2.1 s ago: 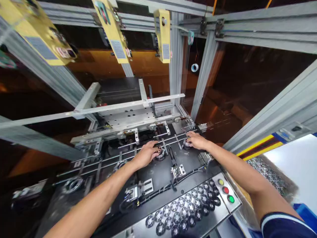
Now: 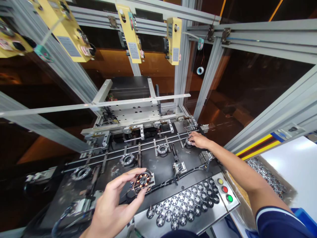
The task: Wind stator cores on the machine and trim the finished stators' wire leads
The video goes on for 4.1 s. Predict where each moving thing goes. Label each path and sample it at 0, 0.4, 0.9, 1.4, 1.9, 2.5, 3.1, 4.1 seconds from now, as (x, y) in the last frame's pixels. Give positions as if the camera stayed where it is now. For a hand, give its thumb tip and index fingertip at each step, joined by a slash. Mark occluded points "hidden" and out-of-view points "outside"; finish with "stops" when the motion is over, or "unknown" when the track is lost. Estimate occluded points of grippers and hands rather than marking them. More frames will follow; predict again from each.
copper-wound stator: (142, 181) (140, 183) (137, 185) (127, 202) outside outside stops
copper-wound stator: (190, 141) (190, 141) (191, 141) (190, 139) (135, 228) outside stops
bare stator core: hidden hidden hidden hidden hidden hidden (155, 230) outside
right hand: (189, 144)/(188, 140) (189, 143)/(188, 140) (189, 142)/(188, 139) (189, 140)/(188, 139) outside outside outside outside

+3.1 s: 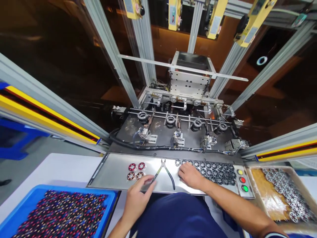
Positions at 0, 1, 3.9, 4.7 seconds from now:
bare stator core: (181, 174) (151, 187) (140, 114) (144, 116)
left hand: (156, 182)/(155, 177) (148, 192)/(149, 181) unknown
right hand: (178, 179)/(179, 177) (154, 189)/(147, 184) (149, 119)/(142, 117) (209, 175)/(205, 165)

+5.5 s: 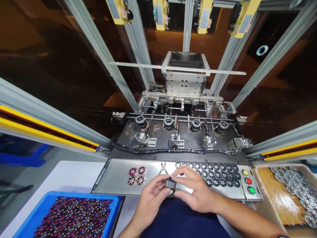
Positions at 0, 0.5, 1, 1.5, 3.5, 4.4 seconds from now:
bare stator core: (171, 184) (175, 192) (167, 119) (167, 120) (170, 122) (170, 122)
bare stator core: hidden hidden (191, 173) (182, 175) (183, 197) (195, 123)
left hand: (171, 188)/(171, 178) (173, 198)/(175, 182) (182, 180)/(194, 175) (182, 181)/(184, 178) (176, 200)/(174, 182) (197, 188)/(198, 185)
right hand: (175, 190)/(168, 184) (182, 194)/(178, 203) (166, 122)/(164, 119) (165, 123)/(165, 120) (192, 202)/(191, 204) (194, 125)/(192, 122)

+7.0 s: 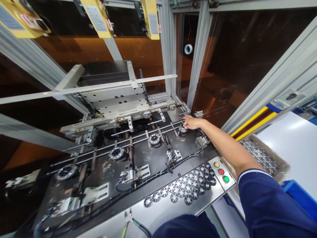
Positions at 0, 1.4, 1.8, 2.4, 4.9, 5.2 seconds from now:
right hand: (183, 129)/(182, 126) (196, 136)/(183, 130) (173, 137)/(158, 136) (169, 139)/(154, 141) (220, 180)/(221, 171) (225, 191)/(227, 178)

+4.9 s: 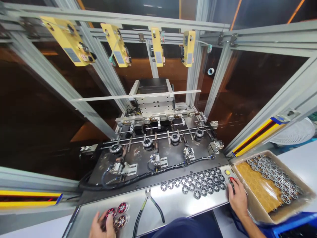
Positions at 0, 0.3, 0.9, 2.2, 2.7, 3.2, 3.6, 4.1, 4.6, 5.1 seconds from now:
left hand: (110, 214)/(98, 211) (110, 214)/(98, 211) (111, 214)/(102, 210) (112, 214)/(105, 210) (112, 214)/(105, 210) (112, 214)/(104, 210) (112, 214)/(103, 211) (112, 214)/(103, 211) (112, 214)/(106, 210) (112, 213)/(105, 210)
right hand: (229, 187)/(231, 179) (233, 198)/(236, 187) (225, 181)/(228, 175) stops

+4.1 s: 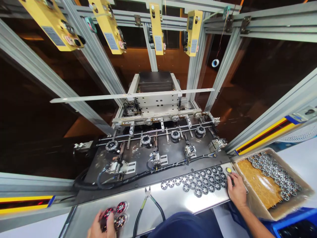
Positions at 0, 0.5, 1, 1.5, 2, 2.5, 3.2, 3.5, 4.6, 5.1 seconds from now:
right hand: (228, 178)/(228, 174) (228, 178)/(228, 174) (228, 178)/(228, 174) (228, 178)/(228, 174) (228, 178)/(228, 174) (227, 178)/(229, 174) (227, 179)/(229, 174) (227, 179)/(229, 174) (230, 189)/(232, 178) (232, 188)/(233, 178)

